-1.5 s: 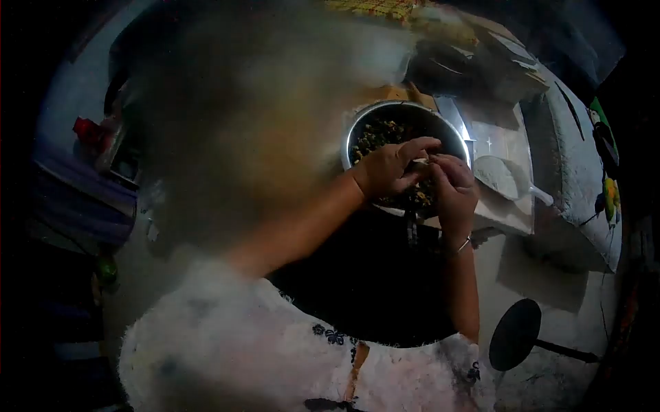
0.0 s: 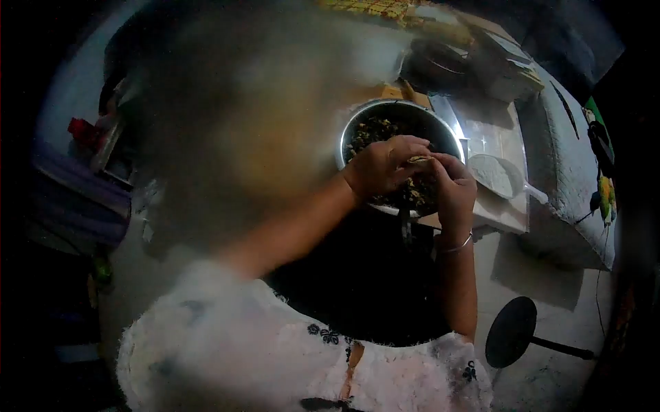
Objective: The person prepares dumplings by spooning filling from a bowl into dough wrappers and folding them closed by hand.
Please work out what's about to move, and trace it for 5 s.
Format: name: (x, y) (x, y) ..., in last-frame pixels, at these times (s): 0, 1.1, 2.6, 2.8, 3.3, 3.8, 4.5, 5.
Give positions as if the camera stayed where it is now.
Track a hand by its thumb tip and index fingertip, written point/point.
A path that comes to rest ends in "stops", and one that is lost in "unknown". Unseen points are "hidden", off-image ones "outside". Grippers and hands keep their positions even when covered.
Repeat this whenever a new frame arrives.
left hand: (422, 167)/(429, 148) (420, 170)/(423, 162) (416, 163)/(419, 158) (419, 164)/(421, 158) (419, 160)/(419, 156) (424, 173)/(426, 157) (420, 179)/(426, 165) (421, 181)/(423, 169)

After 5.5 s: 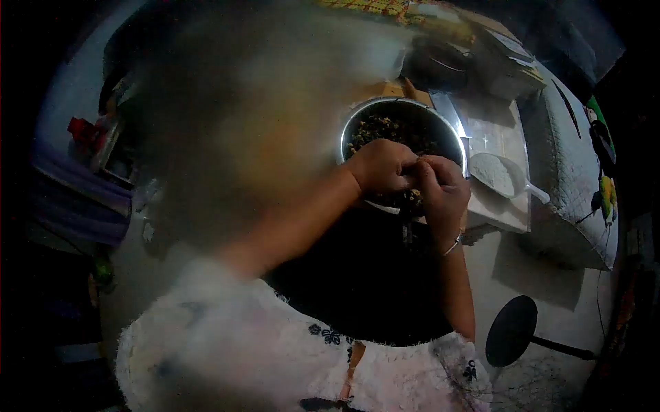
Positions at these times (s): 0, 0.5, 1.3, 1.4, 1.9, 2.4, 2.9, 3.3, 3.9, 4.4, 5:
left hand: (418, 180)/(414, 171) (417, 183)/(415, 172) (414, 144)/(414, 143) (414, 146)/(413, 146) (412, 148)/(405, 150) (413, 153)/(413, 154) (415, 160)/(415, 161) (416, 162)/(416, 160) (408, 172)/(423, 153) stops
right hand: (421, 167)/(423, 163) (421, 166)/(424, 161) (428, 152)/(419, 142) (428, 153)/(419, 142) (421, 157)/(420, 141) (415, 161)/(431, 138) (411, 166)/(433, 138) (411, 166)/(432, 139) (425, 156)/(424, 159) (428, 157)/(431, 161) (424, 164)/(427, 171)

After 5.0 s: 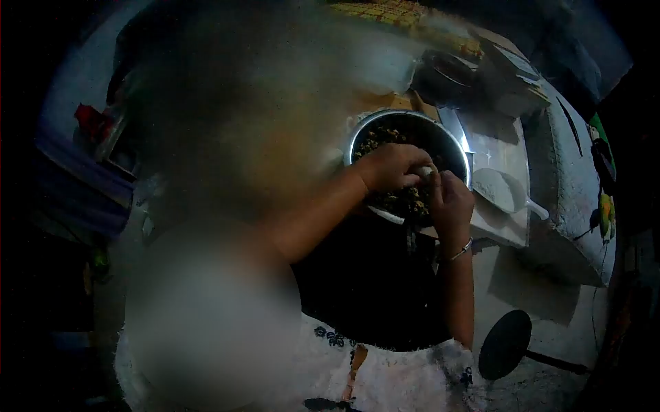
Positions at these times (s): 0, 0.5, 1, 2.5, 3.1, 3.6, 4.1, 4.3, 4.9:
filled dough dumpling: (424, 171) (421, 173) (338, 113) hidden hidden hidden hidden hidden hidden
pair of dark chopsticks: (411, 226) (411, 226) (411, 226) (413, 224) (434, 217) (454, 189) (447, 186) (440, 185) (444, 180)
left hand: (418, 179)/(430, 165) (417, 178)/(429, 169) (337, 120)/(349, 103) (334, 159)/(336, 141) (323, 149)/(325, 141) (311, 138)/(314, 133) (308, 136)/(308, 132) (307, 137)/(307, 133) (320, 113)/(321, 112)
right hand: (433, 175)/(435, 182) (418, 180)/(425, 183) (423, 188)/(424, 181) (417, 203)/(416, 191) (421, 208)/(423, 199) (456, 181)/(450, 179) (450, 175)/(442, 176) (449, 173)/(437, 177) (447, 168)/(439, 170)

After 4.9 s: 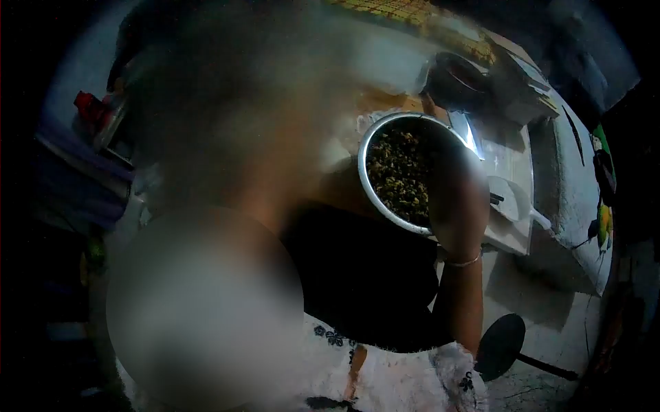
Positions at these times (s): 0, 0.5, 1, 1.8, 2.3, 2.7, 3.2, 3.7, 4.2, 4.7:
round dough wrapper: hidden (382, 140) (402, 146) (402, 145) (394, 142) (394, 142) (393, 144) stops
pair of dark chopsticks: (458, 188) (473, 191) (431, 191) (448, 201) (460, 209) (452, 195) (485, 205) (468, 182) (474, 186) (485, 195)
left hand: (333, 109)/(333, 108) (381, 133)/(389, 131) (398, 141)/(409, 130) (404, 144)/(410, 132) (395, 136)/(407, 127) (394, 139)/(407, 127) (401, 135)/(406, 128) (387, 144)/(406, 130) (401, 144)/(409, 139) (401, 142)/(410, 138)
right hand: (460, 176)/(451, 177) (484, 183)/(474, 184) (426, 199)/(429, 192) (452, 201)/(447, 195) (470, 199)/(463, 196) (462, 186)/(455, 192) (499, 196)/(484, 197) (476, 178)/(468, 178) (483, 182)/(478, 180) (503, 194)/(493, 189)

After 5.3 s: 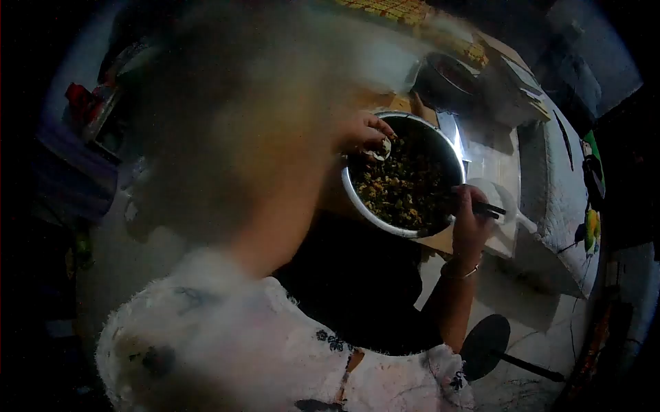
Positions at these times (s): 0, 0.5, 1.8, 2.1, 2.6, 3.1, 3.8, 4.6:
round dough wrapper: (379, 148) (379, 148) (377, 148) (380, 148) (399, 152) (416, 181) stops
pair of dark chopsticks: (458, 199) (454, 202) (440, 200) (410, 221) (400, 233) stops
left hand: (388, 139)/(396, 137) (387, 137)/(393, 136) (386, 135)/(387, 132) (386, 147)/(395, 136) (404, 150)/(410, 146) (425, 174)/(425, 172) (418, 180)/(424, 168) (405, 172)/(407, 164)
right hand: (462, 190)/(457, 188) (459, 191)/(454, 192) (448, 198)/(446, 194) (410, 216)/(409, 208) (452, 160)/(429, 152) (454, 166)/(413, 149) (451, 167)/(416, 147) (441, 170)/(418, 154)

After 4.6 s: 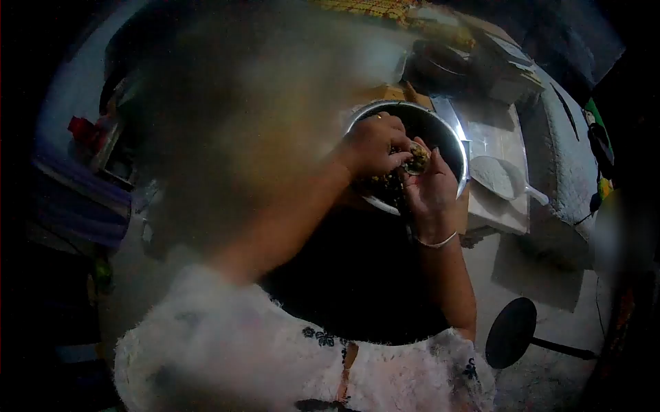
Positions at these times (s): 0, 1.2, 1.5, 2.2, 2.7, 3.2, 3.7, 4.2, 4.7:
left hand: (405, 155)/(405, 147) (419, 163)/(423, 159) (412, 160)/(416, 152) (411, 172)/(413, 166) (410, 174)/(412, 168) (411, 167)/(417, 163) (413, 176)/(419, 173) (414, 174)/(419, 172) (411, 175)/(412, 162)
right hand: (439, 148)/(415, 137) (442, 150)/(418, 139) (436, 152)/(417, 140) (427, 152)/(414, 140) (427, 155)/(413, 144) (430, 160)/(414, 149) (434, 158)/(417, 145) (423, 161)/(413, 149) (431, 162)/(415, 148)

